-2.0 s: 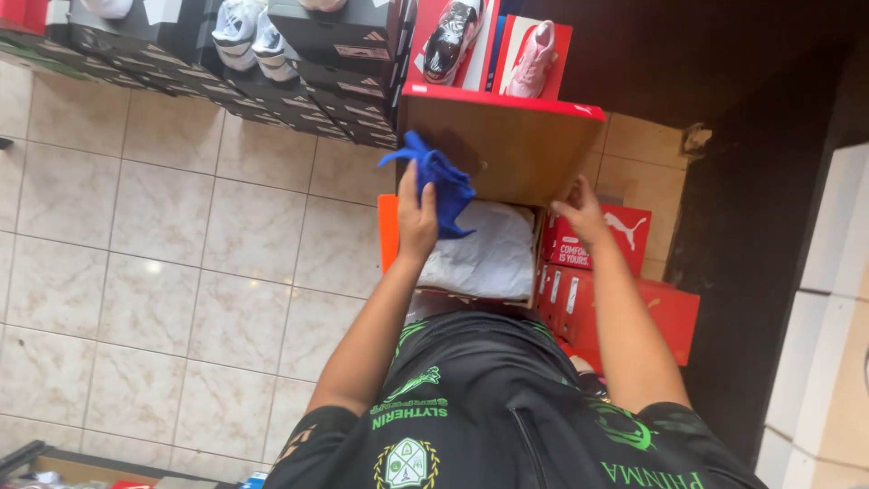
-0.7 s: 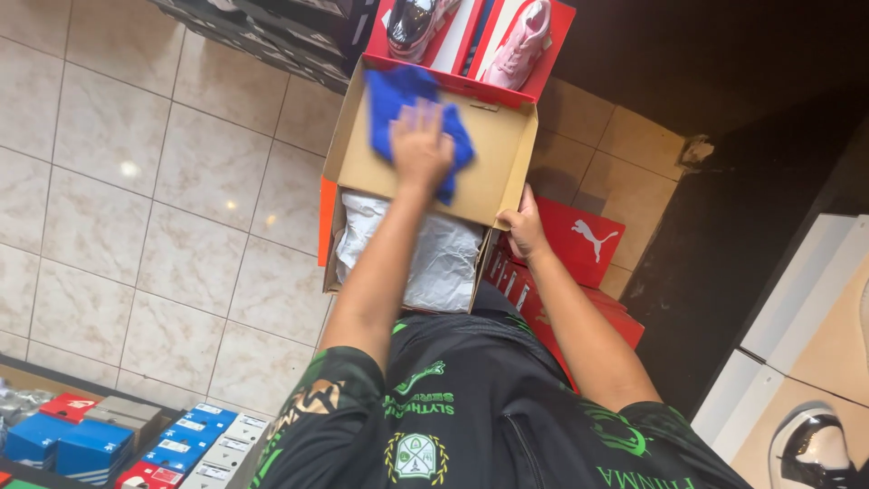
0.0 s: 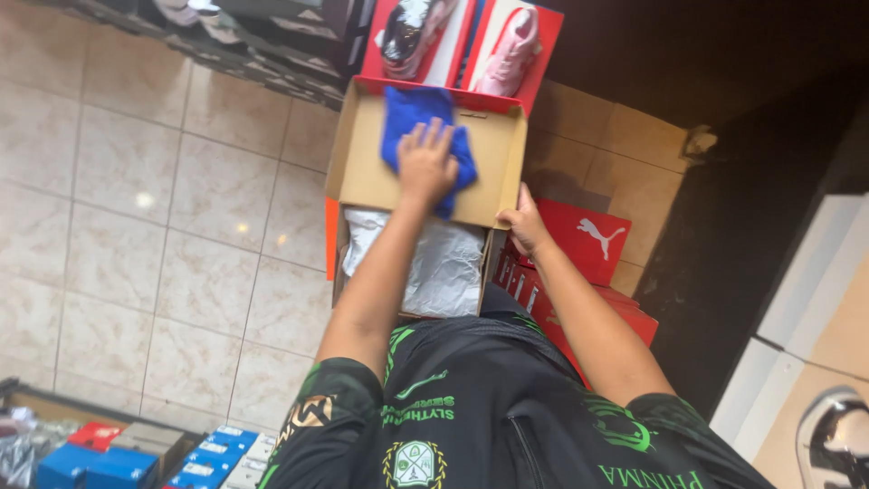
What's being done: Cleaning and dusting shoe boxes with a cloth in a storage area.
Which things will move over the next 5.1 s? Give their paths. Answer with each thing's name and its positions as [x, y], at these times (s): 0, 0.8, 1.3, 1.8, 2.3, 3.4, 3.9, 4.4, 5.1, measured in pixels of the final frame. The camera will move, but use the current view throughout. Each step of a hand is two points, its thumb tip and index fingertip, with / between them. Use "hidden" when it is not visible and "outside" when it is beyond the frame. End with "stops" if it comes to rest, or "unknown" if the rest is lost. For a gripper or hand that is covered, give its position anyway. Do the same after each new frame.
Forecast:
blue cleaning cloth: [424, 136] [492, 143] [417, 177] [346, 295] [431, 277] [597, 268] [607, 265] [653, 247] [539, 200]
red Puma shoe box with white logo: [421, 221] [425, 222] [442, 224] [485, 255] [507, 249] [642, 255] [645, 251] [646, 237] [646, 237]
orange Nike shoe box: [331, 239] [331, 239] [331, 239] [331, 239] [331, 239] [331, 239] [331, 239] [331, 239] [501, 186]
left hand: [450, 159]/[452, 129] [512, 178]/[522, 148] [398, 190]/[411, 174] [378, 282]/[378, 295] [455, 238]/[449, 247] [613, 239]/[593, 246] [618, 235]/[602, 236] [627, 215]/[638, 223] [434, 204]/[417, 180]
right hand: [495, 217]/[500, 179] [507, 222]/[512, 183] [510, 216]/[522, 171] [563, 229]/[565, 214] [571, 235]/[568, 238] [688, 251]/[686, 255] [686, 249]/[686, 250] [698, 235]/[679, 223] [521, 242]/[522, 222]

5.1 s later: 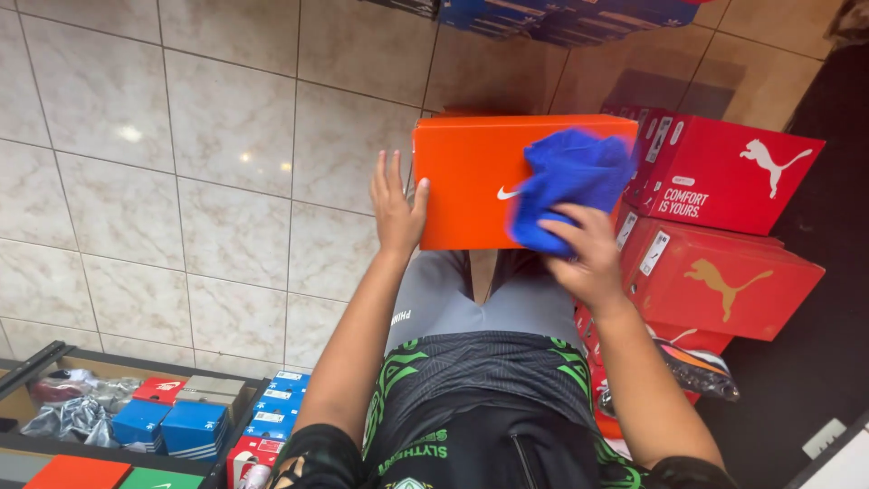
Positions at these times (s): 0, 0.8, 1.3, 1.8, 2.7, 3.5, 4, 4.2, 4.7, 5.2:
blue cleaning cloth: [570, 187] [552, 118] [458, 117] [413, 110] [479, 102] [520, 103] [408, 107] [518, 102] [424, 98] [505, 107]
left hand: [424, 182]/[397, 151] [401, 174]/[392, 149] [406, 165]/[394, 139] [412, 160]/[400, 140] [411, 155]/[399, 143] [409, 152]/[399, 141] [408, 147]/[399, 135] [411, 147]/[400, 135] [409, 141]/[402, 129] [413, 149]/[405, 135]
right hand: [541, 246]/[541, 225] [523, 124]/[544, 97] [456, 132]/[453, 104] [420, 122]/[398, 90] [488, 111]/[459, 87] [524, 114]/[500, 89] [417, 124]/[395, 89] [522, 116]/[499, 85] [432, 115]/[405, 80] [505, 123]/[481, 91]

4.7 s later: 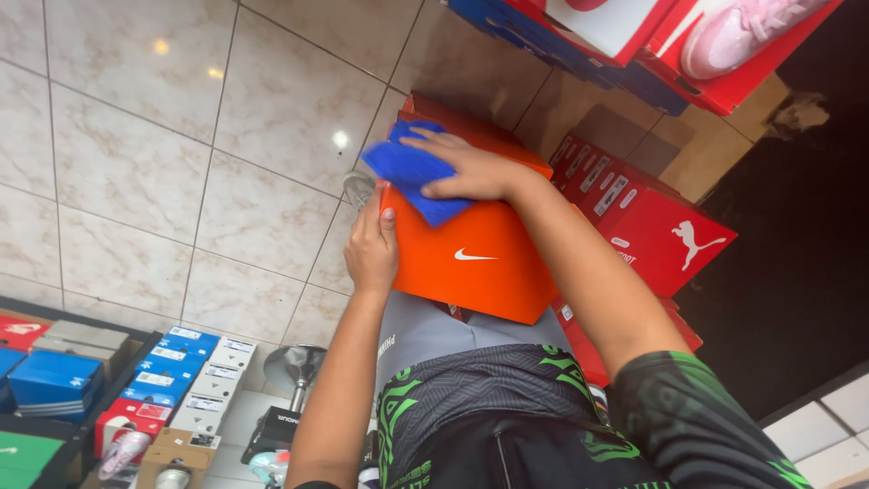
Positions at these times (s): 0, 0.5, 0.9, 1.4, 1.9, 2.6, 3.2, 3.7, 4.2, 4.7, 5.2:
blue cleaning cloth: [418, 171] [498, 204] [527, 224] [540, 231] [566, 304] [575, 290] [581, 287] [545, 307] [481, 269] [460, 259] [569, 260]
orange Nike shoe box: [475, 244] [485, 251] [485, 258] [499, 260] [489, 277] [491, 281] [495, 280] [492, 273] [488, 267] [492, 264] [477, 247]
left hand: [390, 209]/[382, 184] [391, 214]/[384, 189] [394, 220]/[385, 196] [409, 222]/[405, 188] [415, 238]/[415, 201] [411, 247]/[415, 208] [418, 242]/[419, 205] [415, 235]/[417, 204] [400, 226]/[404, 192] [424, 237]/[403, 195] [433, 228]/[412, 186]
right hand: [424, 198]/[401, 140] [495, 228]/[478, 172] [529, 245]/[514, 197] [472, 263]/[512, 221] [526, 297]/[571, 287] [530, 268]/[583, 274] [541, 273]/[588, 269] [489, 306]/[532, 290] [428, 293]/[464, 260] [405, 296]/[434, 260] [561, 273]/[590, 247]

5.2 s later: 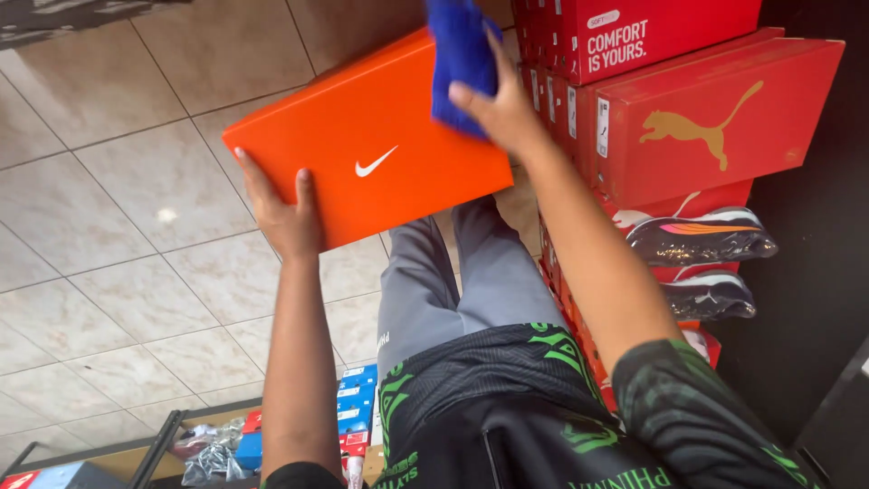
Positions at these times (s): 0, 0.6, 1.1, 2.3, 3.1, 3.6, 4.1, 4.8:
blue cleaning cloth: [462, 65] [451, 49] [473, 82] [340, 141] [309, 235] [299, 200] [291, 163] [309, 181]
orange Nike shoe box: [373, 147] [364, 158] [372, 146] [403, 143] [400, 144] [408, 150] [405, 149] [419, 153]
left hand: [302, 171]/[236, 154] [310, 179]/[240, 162] [320, 171]/[247, 149] [404, 210]/[379, 170] [325, 246]/[303, 213] [310, 222]/[292, 190] [286, 174]/[275, 139] [321, 202]/[304, 168]
right hand: [452, 90]/[485, 24] [436, 79]/[465, 14] [455, 116]/[482, 74] [407, 120]/[420, 51] [395, 130]/[420, 50] [394, 137]/[420, 56] [401, 131]/[424, 55] [407, 142]/[437, 59]

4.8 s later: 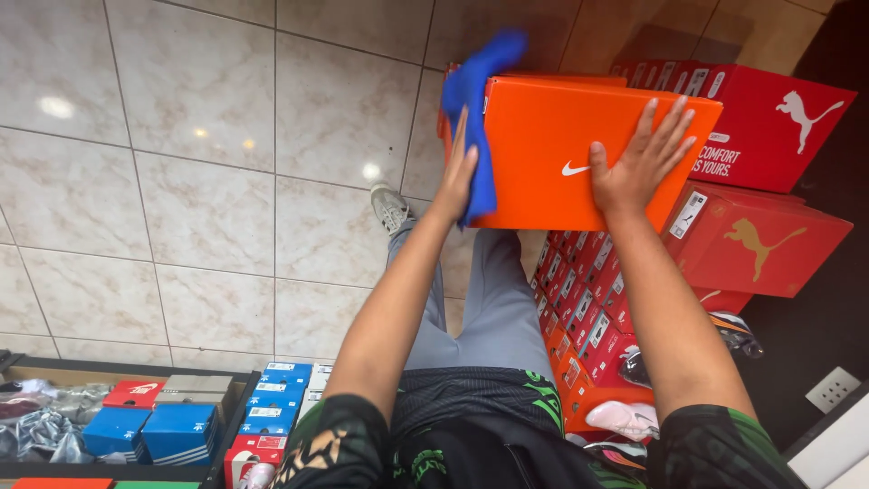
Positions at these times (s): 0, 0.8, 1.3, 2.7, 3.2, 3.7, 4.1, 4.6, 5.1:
blue cleaning cloth: [474, 125] [557, 126] [596, 118] [745, 73] outside outside outside outside outside
orange Nike shoe box: [587, 156] [566, 143] [546, 134] [553, 125] [572, 112] [571, 102] [578, 87] stops
left hand: [476, 148]/[472, 112] [591, 185]/[594, 155] [431, 152]/[422, 126] outside outside outside outside outside outside
right hand: [588, 142]/[656, 98] [620, 140]/[657, 97] [556, 144]/[589, 88] [655, 105]/[717, 92] [468, 18]/outside [467, 13]/outside outside outside [461, 17]/outside

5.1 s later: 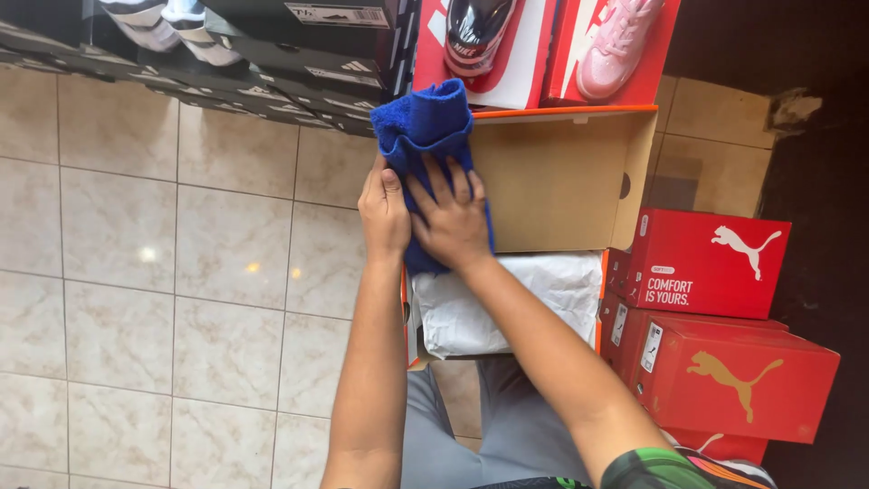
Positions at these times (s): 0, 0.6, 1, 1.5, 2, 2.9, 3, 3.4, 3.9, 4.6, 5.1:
blue cleaning cloth: [429, 156] [417, 165] [528, 442] [570, 452] [568, 435] [668, 465] [687, 431] [791, 292] [727, 177] [631, 154] [610, 168]
orange Nike shoe box: [509, 265] [511, 271] [525, 305] [511, 324] [508, 333] [782, 307] [820, 285] outside [742, 80] [629, 101] [609, 120]
left hand: [386, 172]/[386, 147] [381, 178]/[384, 151] [333, 320]/[402, 264] [427, 316]/[390, 274] [426, 313]/[406, 275] [638, 333]/[585, 276] [660, 306]/[610, 259] [738, 230]/[674, 198] [714, 126]/[634, 154] [620, 124]/[586, 135] [597, 134]/[565, 143]
right hand: [412, 214]/[406, 177] [412, 205]/[401, 194] [564, 427]/[544, 404] [576, 398]/[556, 398] [582, 382]/[589, 365] [712, 443]/[688, 387] [753, 410]/[722, 366] outside/[813, 243] [764, 131]/[730, 153] [651, 121]/[633, 138] [627, 148]/[616, 153]

